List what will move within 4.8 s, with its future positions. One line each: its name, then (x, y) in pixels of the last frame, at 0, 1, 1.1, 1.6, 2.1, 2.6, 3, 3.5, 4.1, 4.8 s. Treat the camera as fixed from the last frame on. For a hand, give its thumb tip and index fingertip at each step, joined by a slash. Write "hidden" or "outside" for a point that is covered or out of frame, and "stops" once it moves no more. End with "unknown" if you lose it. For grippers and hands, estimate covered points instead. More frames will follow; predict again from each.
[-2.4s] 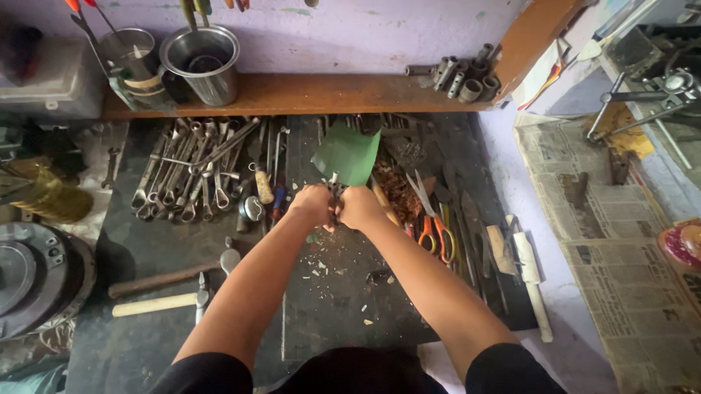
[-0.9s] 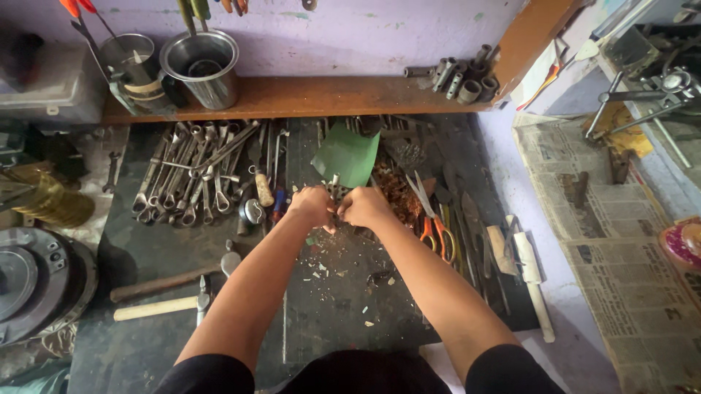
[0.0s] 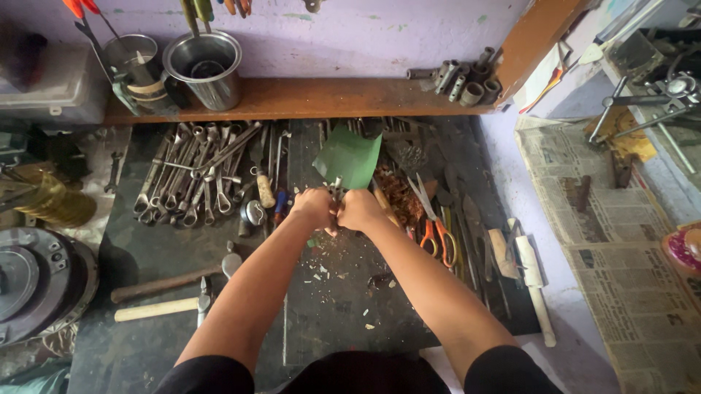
round slotted metal stator core: (335, 201) (336, 202) (337, 202) (338, 203) (338, 203) (341, 201) (339, 205) (348, 208) (339, 204) (336, 202)
left hand: (332, 236)/(336, 214) (332, 236)/(335, 213) (332, 237)/(337, 213) (333, 235)/(335, 214) (333, 234)/(335, 212) (338, 228)/(339, 209) (326, 214)/(335, 203) (347, 220)/(355, 195) (327, 227)/(336, 213) (329, 233)/(332, 206)
right hand: (342, 217)/(342, 214) (342, 214)/(343, 211) (340, 224)/(346, 220) (341, 218)/(346, 217) (347, 215)/(352, 211) (322, 248)/(317, 229) (326, 254)/(326, 251) (364, 204)/(361, 197) (358, 214)/(351, 213) (349, 216)/(352, 203)

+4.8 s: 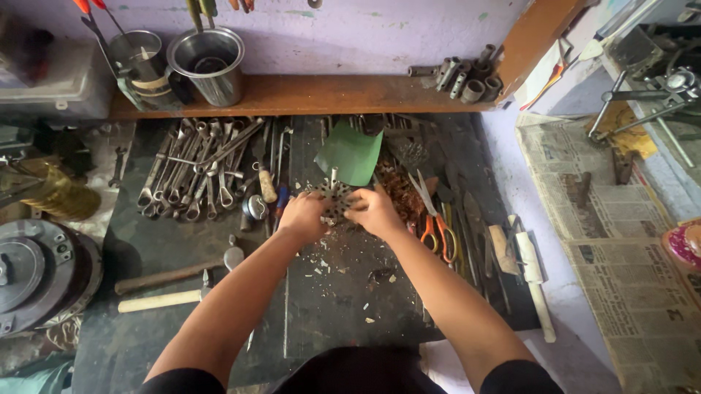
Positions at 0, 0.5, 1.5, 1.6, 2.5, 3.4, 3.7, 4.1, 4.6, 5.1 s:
right hand: (347, 214)/(350, 201) (340, 213)/(340, 208) (340, 213)/(347, 208) (339, 215)/(351, 212) (333, 217)/(346, 207) (342, 219)/(350, 210) (333, 213)/(349, 217) (343, 218)/(349, 211) (343, 215)/(349, 212) (342, 220)/(346, 217)

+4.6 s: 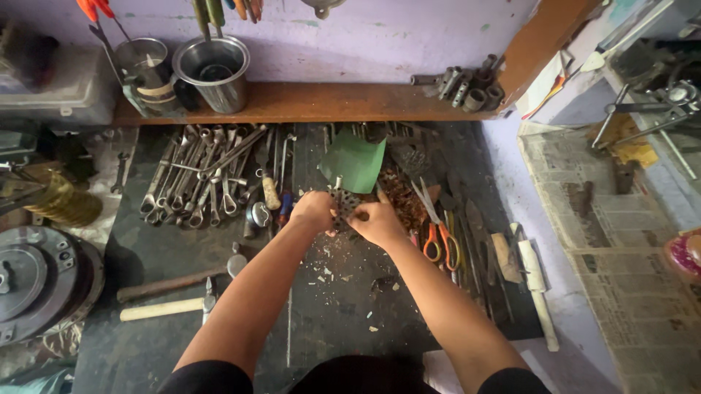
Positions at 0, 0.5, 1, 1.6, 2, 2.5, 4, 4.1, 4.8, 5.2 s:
left hand: (330, 236)/(334, 215) (329, 237)/(334, 214) (325, 235)/(331, 220) (351, 215)/(344, 190) (346, 224)/(346, 214) (341, 201)/(339, 198) (338, 198)/(338, 199) (337, 196)/(338, 198) (344, 195)/(344, 197) (344, 195)/(343, 195)
right hand: (348, 219)/(354, 216) (347, 224)/(351, 220) (341, 230)/(349, 226) (345, 234)/(350, 230) (347, 232)/(353, 227) (356, 222)/(356, 223) (360, 238)/(361, 226) (360, 237)/(362, 227) stops

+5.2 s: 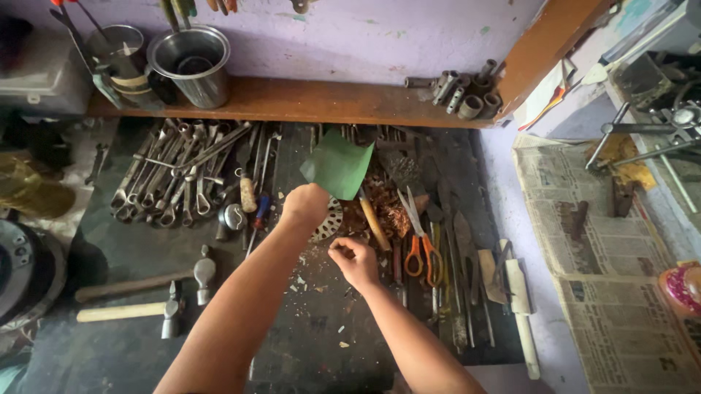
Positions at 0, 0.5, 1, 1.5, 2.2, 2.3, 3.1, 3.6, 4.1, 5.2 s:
left hand: (318, 207)/(318, 207) (317, 207)/(315, 205) (306, 206)/(307, 206) (300, 210)/(300, 208) (305, 212)/(307, 212) (299, 217)/(299, 215) (295, 229)/(296, 227) stops
right hand: (331, 252)/(332, 248) (340, 250)/(340, 247) (344, 247)/(342, 245) (345, 242)/(345, 241) (346, 243)/(347, 242) (346, 243)/(347, 242) (343, 223)/(352, 208) (329, 206)/(332, 201) (324, 213)/(325, 209) (319, 216)/(324, 213)

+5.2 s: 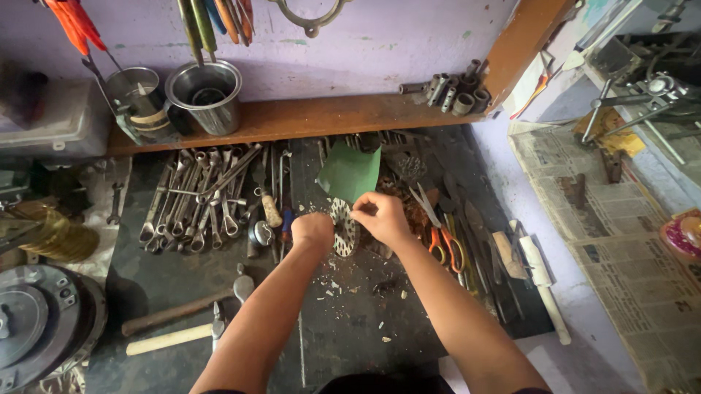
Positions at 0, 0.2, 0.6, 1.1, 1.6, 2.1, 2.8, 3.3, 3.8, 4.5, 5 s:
right hand: (353, 214)/(357, 211) (359, 206)/(361, 201) (361, 213)/(357, 212) (360, 212)/(356, 209) (358, 220)/(355, 209) (360, 218)/(358, 211) (362, 218)/(362, 212) (369, 226)/(364, 222) (342, 271)/(333, 251) (341, 255)/(336, 241) (335, 252)/(333, 248)

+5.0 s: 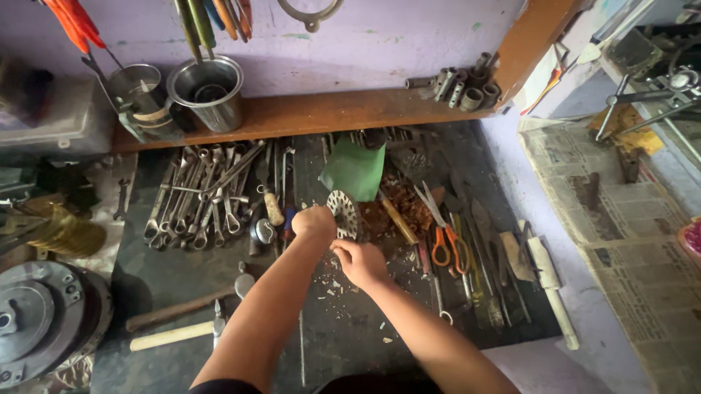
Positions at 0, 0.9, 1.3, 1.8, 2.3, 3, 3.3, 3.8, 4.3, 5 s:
left hand: (326, 232)/(324, 226) (323, 229)/(322, 229) (322, 229)/(322, 229) (328, 229)/(324, 229) (337, 223)/(335, 223) (336, 222)/(333, 224) (335, 220)/(333, 223) (334, 222)/(333, 224) (327, 225)/(325, 227) (325, 226)/(322, 228)
right hand: (335, 250)/(334, 246) (336, 188)/(336, 185) (336, 189)/(336, 186) (347, 190)/(348, 186) (362, 190)/(362, 188) (361, 189)/(362, 186) (361, 190)/(361, 186) (367, 210)/(366, 206) (372, 207)/(368, 198) (359, 207)/(356, 200)

